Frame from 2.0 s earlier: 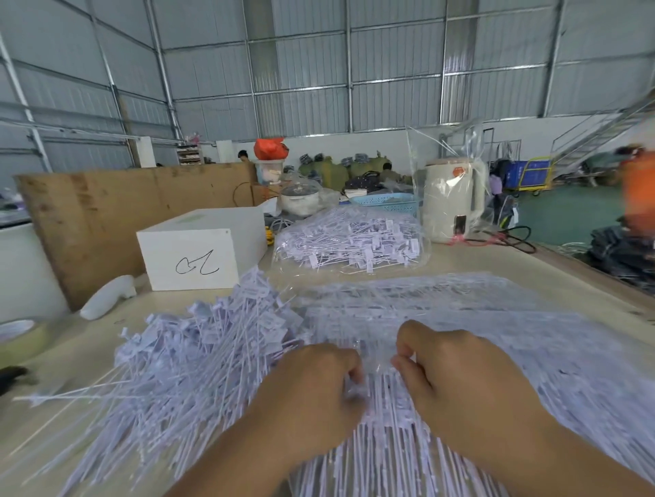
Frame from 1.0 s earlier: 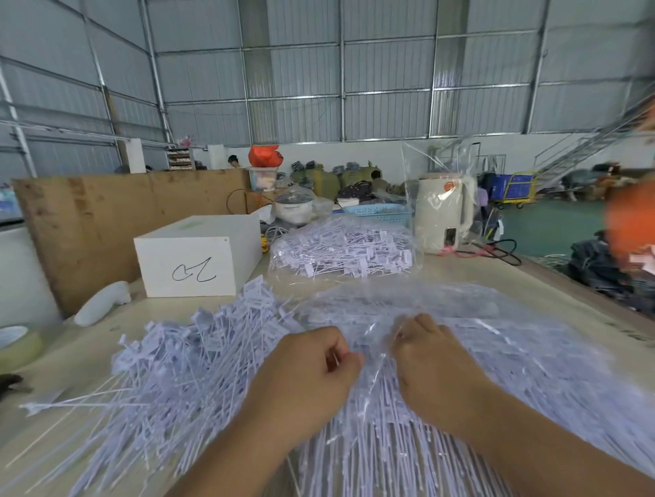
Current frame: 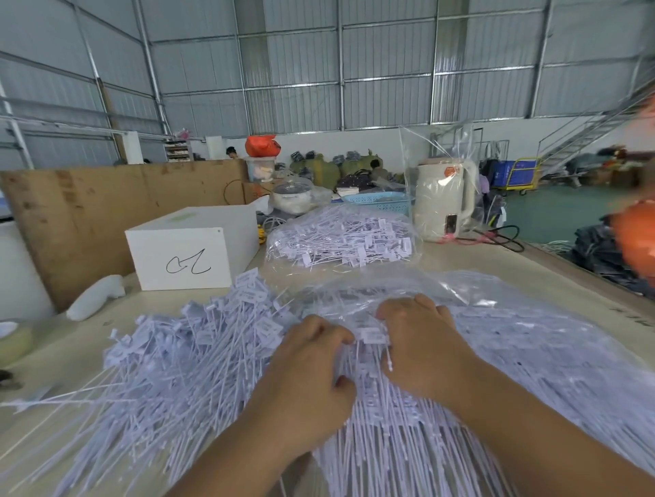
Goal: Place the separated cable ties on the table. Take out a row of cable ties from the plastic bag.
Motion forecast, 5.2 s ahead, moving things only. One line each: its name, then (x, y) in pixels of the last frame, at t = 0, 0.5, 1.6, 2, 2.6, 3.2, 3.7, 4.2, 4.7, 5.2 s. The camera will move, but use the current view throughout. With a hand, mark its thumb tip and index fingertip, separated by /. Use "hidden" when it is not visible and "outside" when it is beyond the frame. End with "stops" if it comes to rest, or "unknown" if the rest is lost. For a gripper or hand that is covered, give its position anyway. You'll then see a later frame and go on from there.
row of white cable ties: (370, 336) (383, 343) (381, 356) (396, 331) (400, 359) (374, 333) (358, 344) (352, 341) (370, 352) (384, 347)
left hand: (350, 367)/(360, 330) (404, 395)/(358, 320) (381, 354)/(378, 342) (359, 323)/(352, 330) (381, 346)/(390, 340) (354, 311)/(360, 312) (361, 324)/(351, 342) (323, 307)/(307, 326) (355, 300)/(371, 335) (367, 330)/(377, 327)
right hand: (383, 344)/(375, 304) (380, 360)/(389, 351) (379, 383)/(396, 380) (389, 347)/(455, 352) (379, 364)/(392, 370) (389, 325)/(394, 349) (380, 328)/(395, 352) (374, 336)/(392, 362) (379, 348)/(400, 376) (379, 358)/(413, 376)

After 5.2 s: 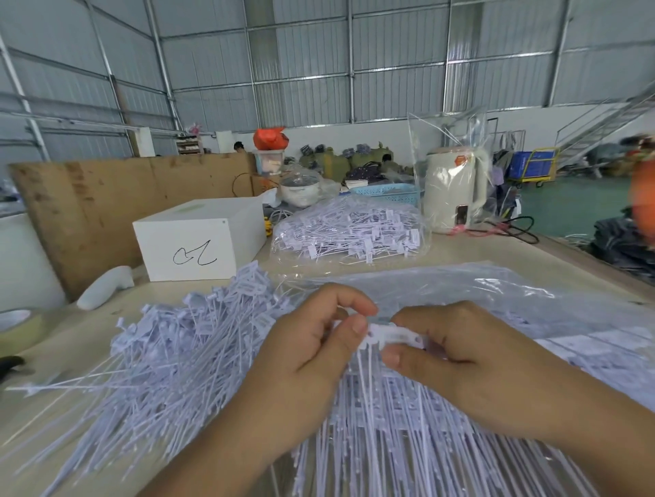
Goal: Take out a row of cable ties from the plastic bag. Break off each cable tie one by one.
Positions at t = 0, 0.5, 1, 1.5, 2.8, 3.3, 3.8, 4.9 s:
row of white cable ties: (384, 336) (415, 299) (384, 343) (382, 336) (374, 340) (370, 329) (368, 304) (368, 329)
left hand: (366, 318)/(377, 315) (307, 275)/(308, 284) (366, 325)/(389, 341) (363, 316)/(362, 330) (384, 337)/(390, 327) (347, 310)/(356, 311) (337, 301)/(347, 302) (386, 340)/(380, 326)
right hand: (378, 347)/(414, 366) (400, 305)/(412, 319) (372, 364)/(355, 315) (372, 358)/(368, 338) (371, 364)/(366, 314) (384, 337)/(421, 368) (381, 299)/(429, 344) (372, 339)/(425, 367)

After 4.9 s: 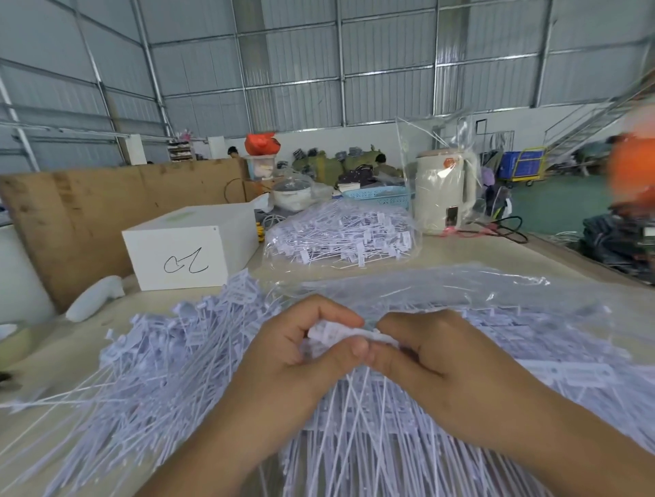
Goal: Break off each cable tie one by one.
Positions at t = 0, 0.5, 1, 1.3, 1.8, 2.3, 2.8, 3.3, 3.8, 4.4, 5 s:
row of white cable ties: (353, 336) (358, 343) (352, 331) (349, 324) (337, 320) (341, 335) (344, 337) (348, 342) (345, 337) (333, 333) (302, 308)
left hand: (370, 347)/(365, 333) (352, 331)/(347, 324) (338, 322)/(328, 313) (338, 316)/(327, 313) (336, 315)/(323, 312) (371, 334)/(361, 317) (360, 344)/(360, 316) (371, 338)/(362, 326) (358, 337)/(367, 327) (326, 311)/(325, 302) (296, 286)/(302, 285)
right hand: (357, 346)/(410, 372) (355, 362)/(397, 375) (365, 351)/(384, 359) (360, 333)/(397, 364) (392, 280)/(424, 327) (354, 352)/(341, 362) (349, 357)/(356, 380) (348, 357)/(376, 378) (338, 366)/(341, 334) (357, 365)/(384, 379) (376, 287)/(382, 341)

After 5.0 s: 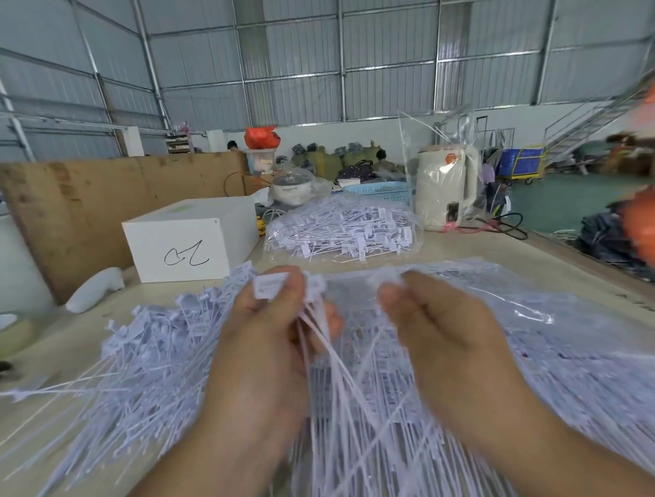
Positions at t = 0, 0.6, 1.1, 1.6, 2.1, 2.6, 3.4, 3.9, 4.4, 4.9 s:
row of white cable ties: (310, 297) (354, 322) (338, 303) (363, 325) (366, 340) (351, 327) (350, 319) (337, 312) (314, 304) (351, 318)
left hand: (303, 275)/(309, 275) (391, 334)/(379, 308) (349, 291)/(333, 273) (362, 312)/(358, 295) (389, 335)/(387, 314) (371, 319)/(357, 292) (388, 316)/(364, 287) (343, 308)/(325, 269) (320, 293)/(307, 266) (358, 312)/(358, 289)
right hand: (386, 276)/(391, 330) (352, 356)/(351, 337) (367, 306)/(387, 346) (370, 352)/(366, 303) (376, 399)/(359, 340) (359, 358)/(377, 366) (350, 363)/(345, 293) (369, 327)/(405, 355) (398, 277)/(408, 308) (347, 335)/(329, 325)

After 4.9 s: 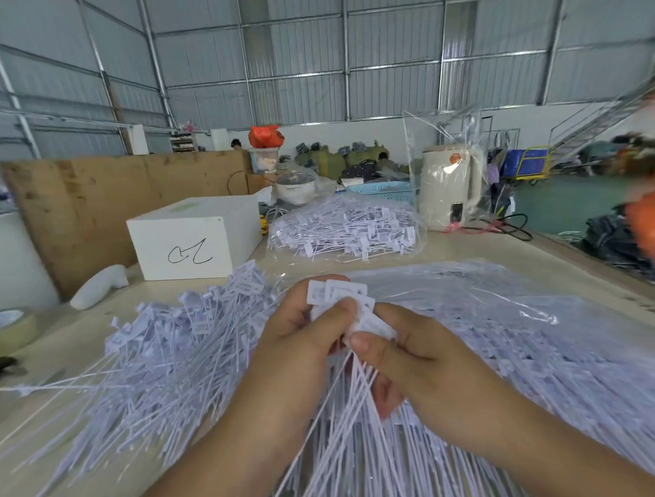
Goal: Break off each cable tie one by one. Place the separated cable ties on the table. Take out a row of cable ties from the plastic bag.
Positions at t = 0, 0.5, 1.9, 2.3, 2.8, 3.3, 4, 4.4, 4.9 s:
clear plastic bag of cable tie rows: (476, 323) (476, 323) (476, 323) (474, 328) (470, 325) (469, 324) (494, 309) stops
row of white cable ties: (353, 318) (358, 313) (260, 300) (270, 303) hidden hidden hidden hidden hidden
row of white cable ties: hidden hidden hidden hidden hidden hidden (376, 320) (385, 296) (394, 337)
left hand: (361, 312)/(360, 289) (381, 331)/(374, 276) (248, 308)/(234, 304) (273, 317)/(253, 297) (346, 347)/(360, 326) (324, 350)/(354, 349) (316, 335)/(345, 307) (326, 304)/(344, 303) (379, 337)/(380, 347)
right hand: (350, 335)/(331, 324) (353, 328)/(328, 309) (400, 321)/(400, 344) (389, 338)/(390, 341) (399, 336)/(413, 365) (384, 337)/(377, 317) (379, 329)/(396, 333) (403, 305)/(425, 310) (399, 346)/(430, 358)

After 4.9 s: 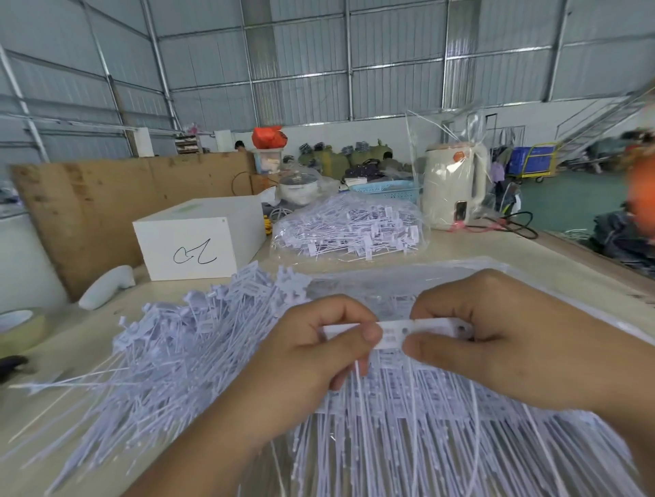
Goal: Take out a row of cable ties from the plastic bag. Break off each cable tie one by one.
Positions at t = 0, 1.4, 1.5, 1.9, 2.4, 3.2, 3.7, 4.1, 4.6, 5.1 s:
row of white cable ties: (396, 334) (384, 340) (386, 343) (365, 301) (372, 332) (375, 316) (369, 311) (378, 323) (382, 330) (378, 315)
left hand: (380, 334)/(382, 344) (374, 327)/(397, 329) (383, 321)/(397, 333) (352, 291)/(379, 302) (366, 312)/(395, 328) (362, 305)/(386, 298) (363, 297)/(372, 290) (342, 294)/(361, 294) (372, 319)/(392, 320) (345, 301)/(363, 310)
right hand: (400, 343)/(432, 355) (386, 356)/(406, 372) (389, 350)/(427, 369) (370, 298)/(359, 338) (364, 332)/(368, 286) (386, 301)/(408, 334) (375, 307)/(370, 294) (379, 334)/(369, 287) (364, 351)/(360, 279) (382, 325)/(423, 332)

